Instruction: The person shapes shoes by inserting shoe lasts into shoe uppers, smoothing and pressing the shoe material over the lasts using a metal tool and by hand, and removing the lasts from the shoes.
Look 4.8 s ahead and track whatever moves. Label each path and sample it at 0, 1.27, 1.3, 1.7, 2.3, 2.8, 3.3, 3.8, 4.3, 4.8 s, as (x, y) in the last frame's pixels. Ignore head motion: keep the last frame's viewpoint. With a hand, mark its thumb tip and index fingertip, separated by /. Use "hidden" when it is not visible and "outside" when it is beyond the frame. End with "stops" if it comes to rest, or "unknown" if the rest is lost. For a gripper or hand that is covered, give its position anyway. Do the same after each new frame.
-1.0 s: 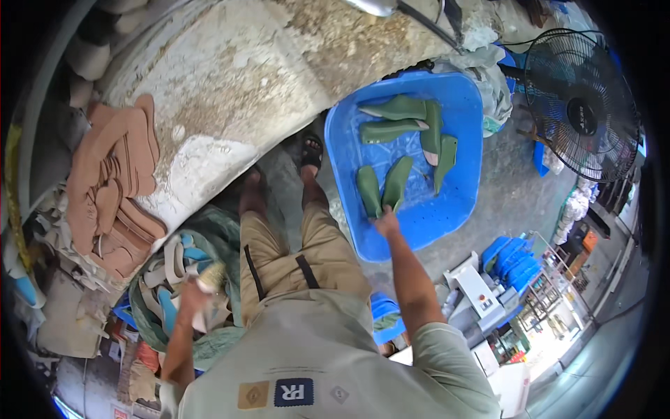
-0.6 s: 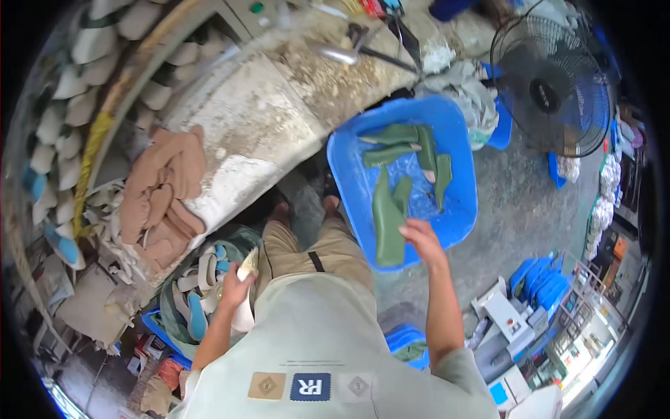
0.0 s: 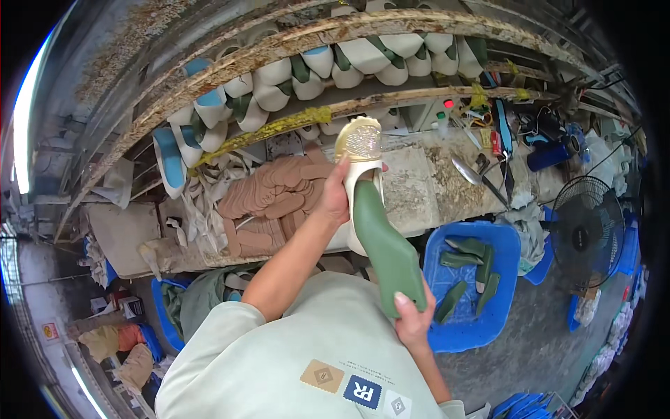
green plastic shoe last: (387, 249) (351, 255) (352, 254) (381, 238) (384, 234) (382, 245) (383, 248) (380, 240) (397, 239) (429, 238)
cream shoe upper with gold toe and blue sole: (361, 173) (347, 226) (348, 224) (387, 205) (393, 204) (371, 215) (371, 225) (372, 225) (403, 228) (427, 271)
metal shoehorn: (466, 171) (448, 195) (444, 203) (418, 261) (411, 246) (416, 236) (419, 228) (422, 221) (457, 179) (457, 179)
left hand: (338, 155)/(375, 152) (358, 250)/(332, 220) (358, 248)/(332, 219) (383, 233)/(364, 198) (388, 226)/(375, 190) (382, 219)/(355, 209) (380, 221)/(348, 213) (382, 226)/(349, 216) (406, 221)/(391, 200) (400, 283)/(401, 265)
right hand: (401, 296)/(405, 265) (455, 190)/(451, 193) (449, 200)/(443, 205) (421, 269)/(421, 259) (414, 258)/(412, 250) (380, 266)/(394, 266) (380, 276)/(391, 276) (427, 231)/(423, 221) (419, 213)/(416, 208) (451, 260)/(420, 235)

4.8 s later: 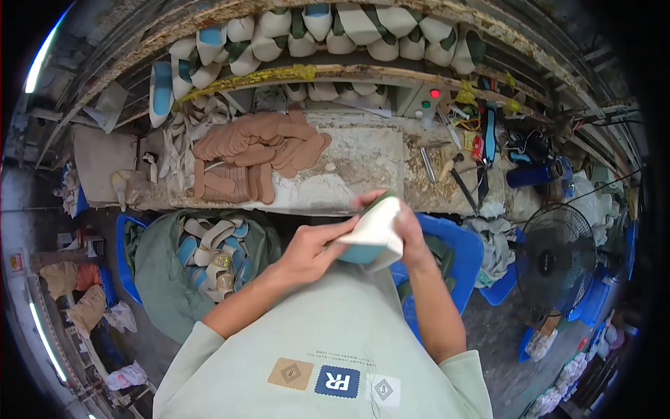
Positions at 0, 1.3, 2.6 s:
cream shoe upper with gold toe and blue sole: (373, 233) (381, 199) (351, 240)
left hand: (343, 239)/(348, 222) (355, 236)/(362, 203) (354, 228)/(375, 206)
right hand: (398, 222)/(373, 196) (459, 212)/(436, 193) (337, 229)/(320, 223)

